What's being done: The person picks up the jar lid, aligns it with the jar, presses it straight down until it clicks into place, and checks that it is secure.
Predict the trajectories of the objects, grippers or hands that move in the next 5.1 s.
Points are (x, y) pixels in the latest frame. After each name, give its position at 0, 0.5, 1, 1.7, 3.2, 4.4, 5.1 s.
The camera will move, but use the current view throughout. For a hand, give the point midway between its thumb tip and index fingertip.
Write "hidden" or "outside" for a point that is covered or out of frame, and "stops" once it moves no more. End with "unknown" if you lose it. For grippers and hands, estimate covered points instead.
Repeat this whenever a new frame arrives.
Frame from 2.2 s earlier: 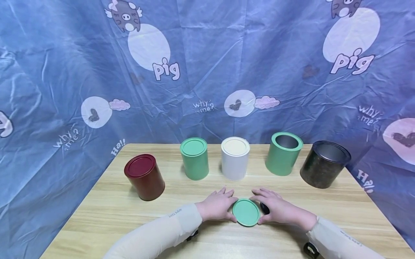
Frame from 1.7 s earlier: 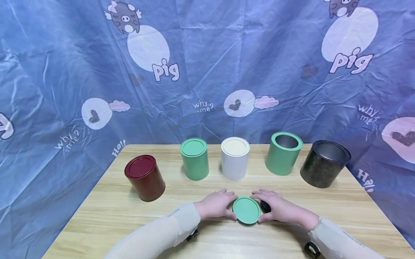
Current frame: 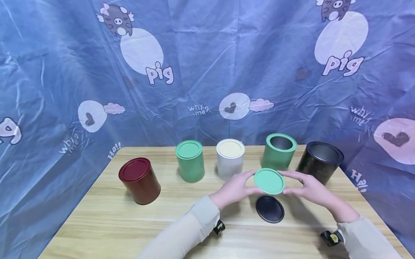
green jar lid: (269, 181) (277, 172) (284, 164) (286, 151) (283, 139) stops
left hand: (267, 181) (273, 172) (281, 163) (283, 150) (284, 140) (282, 142) (280, 141)
right hand: (286, 184) (293, 175) (301, 166) (303, 153) (298, 139) (296, 143) (295, 143)

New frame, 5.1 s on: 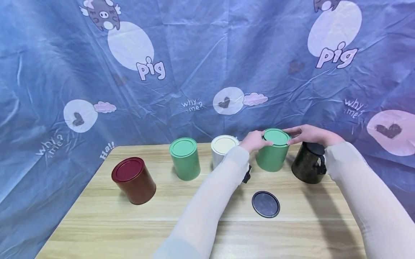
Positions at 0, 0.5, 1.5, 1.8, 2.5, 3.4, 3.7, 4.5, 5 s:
left hand: (275, 137) (275, 138) (275, 138) (276, 138) (276, 138) (276, 135) (278, 137) (280, 163) (274, 188)
right hand: (290, 137) (290, 137) (292, 138) (292, 138) (292, 138) (295, 135) (297, 138) (303, 162) (291, 187)

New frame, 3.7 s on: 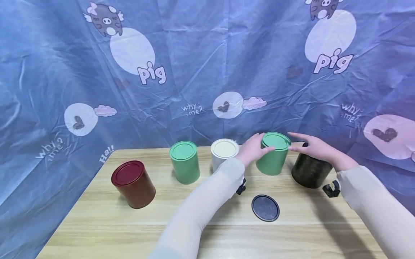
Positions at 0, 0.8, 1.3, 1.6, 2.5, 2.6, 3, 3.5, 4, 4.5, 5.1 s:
left hand: (276, 140) (278, 166) (271, 190) (269, 198) unknown
right hand: (294, 141) (300, 165) (287, 189) (283, 198) (278, 209) stops

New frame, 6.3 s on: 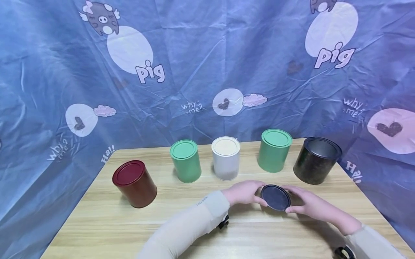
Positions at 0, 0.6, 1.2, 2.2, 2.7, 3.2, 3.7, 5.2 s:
black jar lid: (276, 197) (283, 188) (291, 177) (315, 154) (322, 148) stops
left hand: (273, 198) (281, 187) (289, 176) (313, 154) (318, 146) (321, 144) stops
right hand: (288, 202) (299, 192) (309, 181) (334, 157) (340, 150) (344, 146) (346, 145) (341, 148)

